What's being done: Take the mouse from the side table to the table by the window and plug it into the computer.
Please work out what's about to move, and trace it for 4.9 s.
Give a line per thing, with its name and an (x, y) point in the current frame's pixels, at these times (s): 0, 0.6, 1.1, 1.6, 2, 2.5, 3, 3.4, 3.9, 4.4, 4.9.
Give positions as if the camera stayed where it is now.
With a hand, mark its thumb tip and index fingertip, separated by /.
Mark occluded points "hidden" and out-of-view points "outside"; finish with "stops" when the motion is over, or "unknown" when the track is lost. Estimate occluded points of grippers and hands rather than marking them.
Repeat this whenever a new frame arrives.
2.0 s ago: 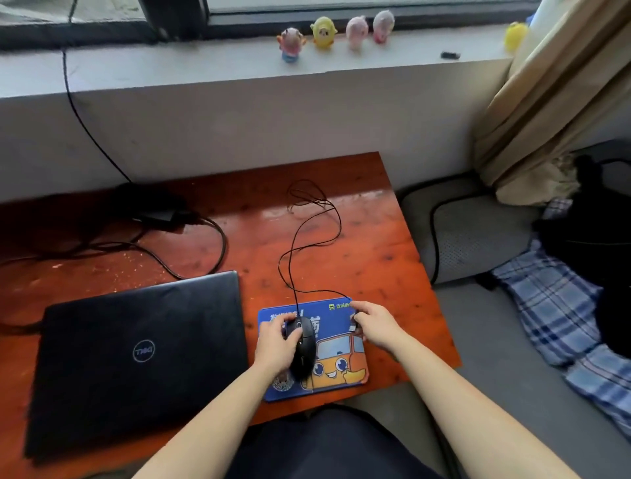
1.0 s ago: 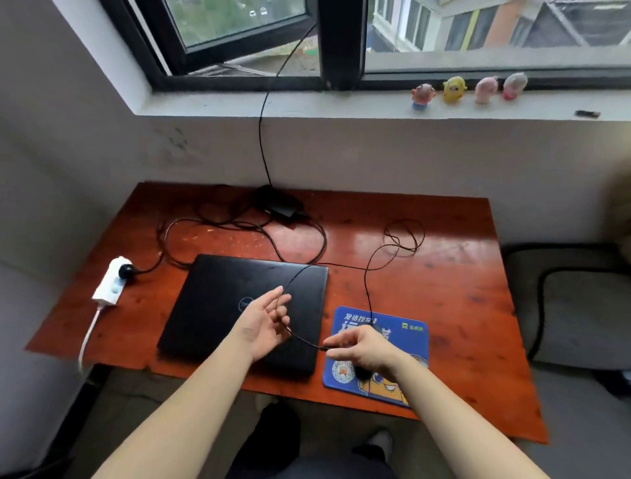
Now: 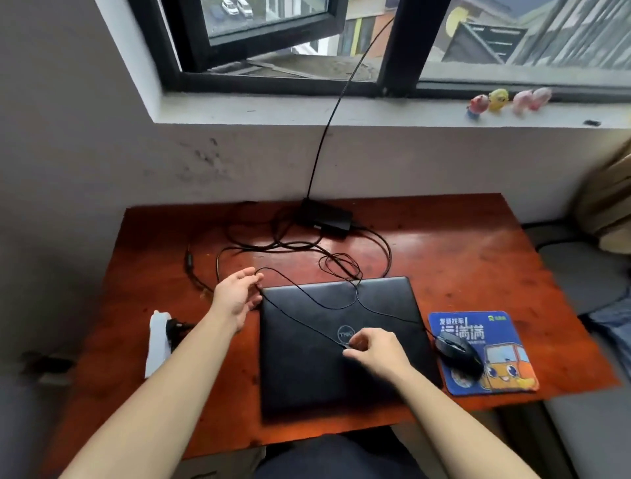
mouse cable with USB plug: (349, 348) (292, 339) (248, 340) (243, 332) (248, 326) (256, 332) stops
left hand: (259, 278)/(256, 269) (274, 321)/(261, 335) (224, 328)/(230, 332) (234, 343)/(231, 319) (237, 331)/(239, 321) (242, 335)/(246, 326) stops
right hand: (343, 354)/(350, 347) (300, 345)/(297, 340) (308, 289)/(317, 272) (287, 310)/(300, 286) stops

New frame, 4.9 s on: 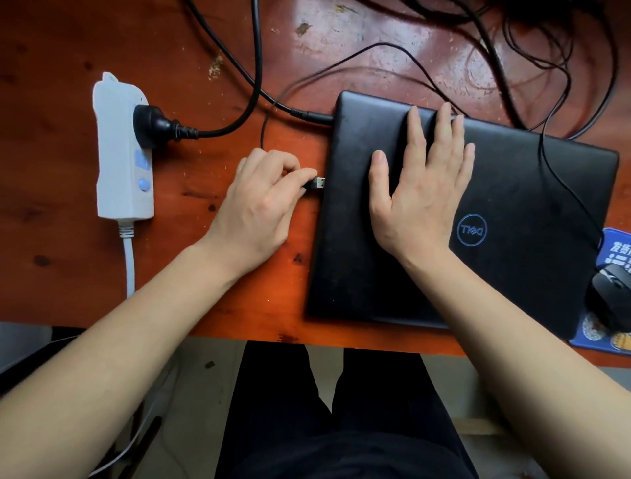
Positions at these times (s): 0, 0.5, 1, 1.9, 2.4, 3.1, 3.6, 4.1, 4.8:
mouse cable with USB plug: (315, 183) (317, 184) (316, 182) (273, 154) (283, 166) (292, 162) (314, 183) (315, 185) (310, 203)
left hand: (295, 182)/(304, 167) (293, 178)/(306, 166) (300, 180)/(306, 165) (271, 158)/(267, 146) (282, 169)/(273, 151) (278, 156)/(274, 151) (298, 179)/(297, 169) (299, 191)/(303, 179) (296, 202)/(300, 192)

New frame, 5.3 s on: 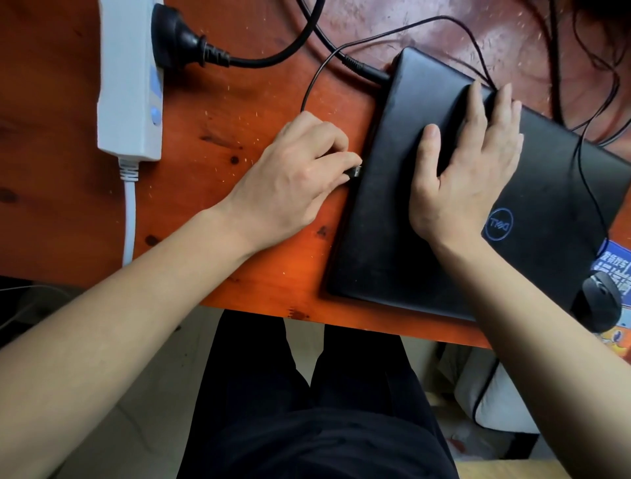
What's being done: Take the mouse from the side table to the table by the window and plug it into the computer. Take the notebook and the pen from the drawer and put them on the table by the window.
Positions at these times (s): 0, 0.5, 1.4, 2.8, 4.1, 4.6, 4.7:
left hand: (341, 166)/(345, 155) (349, 169)/(353, 146) (331, 120)/(308, 83) unknown

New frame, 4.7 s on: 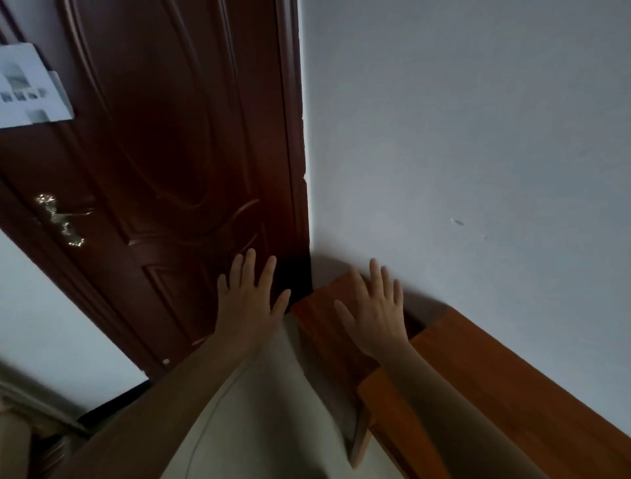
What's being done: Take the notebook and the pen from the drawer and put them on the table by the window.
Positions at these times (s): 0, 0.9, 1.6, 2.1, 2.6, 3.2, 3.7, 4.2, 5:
wooden drawer: hidden hidden (319, 354) (320, 353) (322, 356) (309, 366) (309, 364) (309, 362) (301, 371)
gray ring-bound notebook: hidden hidden hidden hidden hidden (315, 359) (315, 359) (315, 359) (311, 372)
left hand: (285, 289)/(269, 260) (316, 258)/(323, 240) (298, 312)/(298, 314) (297, 312)/(299, 317) (296, 310)/(297, 315) (282, 332)/(279, 331) (292, 336)/(294, 329) (301, 358)/(299, 360) (281, 376)/(280, 373)
right hand: (337, 299)/(354, 267) (335, 288)/(366, 282) (328, 377)/(348, 397) (336, 387)/(360, 405) (335, 389)/(359, 411) (318, 399)/(335, 417) (328, 398)/(339, 389) (304, 370)/(317, 384) (321, 381)/(325, 403)

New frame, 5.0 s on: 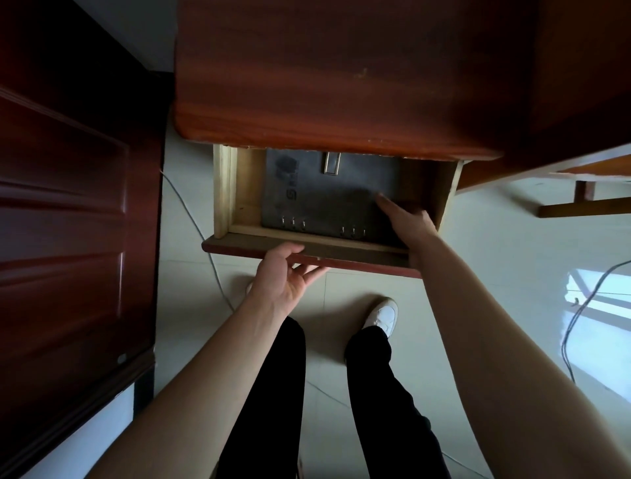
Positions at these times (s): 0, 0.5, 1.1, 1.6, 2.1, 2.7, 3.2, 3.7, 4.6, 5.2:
wooden drawer: (330, 213) (332, 214) (326, 225) (328, 210) (328, 210) (338, 199) (307, 148) hidden hidden hidden
gray ring-bound notebook: (329, 193) (332, 200) (352, 115) (360, 88) (360, 88) (360, 88) (360, 88) (349, 93) outside hidden
black and clear pen: hidden hidden (339, 231) (339, 231) (344, 236) (411, 214) (475, 139) (451, 98) hidden hidden
left hand: (309, 251)/(301, 249) (238, 223)/(294, 224) (283, 239)/(304, 242) (286, 240)/(304, 241) (288, 239)/(303, 239) (294, 210)/(312, 213) (250, 95)/(329, 113) (252, 69)/(307, 98) unknown
right hand: (374, 191)/(390, 206) (394, 195)/(386, 201) (455, 146)/(427, 141) (388, 198)/(381, 200) (350, 232)/(354, 229) (419, 235)/(419, 216) (468, 168)/(468, 163) (435, 111)/(470, 95) unknown

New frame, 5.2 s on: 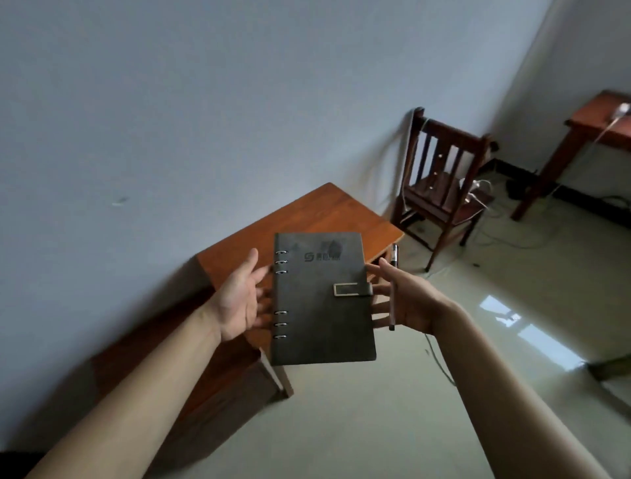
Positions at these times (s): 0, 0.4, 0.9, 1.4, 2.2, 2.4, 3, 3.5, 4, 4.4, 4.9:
gray ring-bound notebook: (322, 297) (477, 265) (523, 193) outside outside outside outside outside outside stops
black and clear pen: (393, 286) (559, 270) (586, 195) outside outside outside outside outside outside outside outside
left hand: (257, 251)/(285, 265) (438, 211)/(453, 231) (498, 150)/(506, 168) (616, 119)/(617, 138) outside outside outside outside outside outside outside
right hand: (381, 259)/(357, 270) (545, 246)/(515, 254) (583, 179)/(559, 188) outside outside outside outside outside outside outside outside

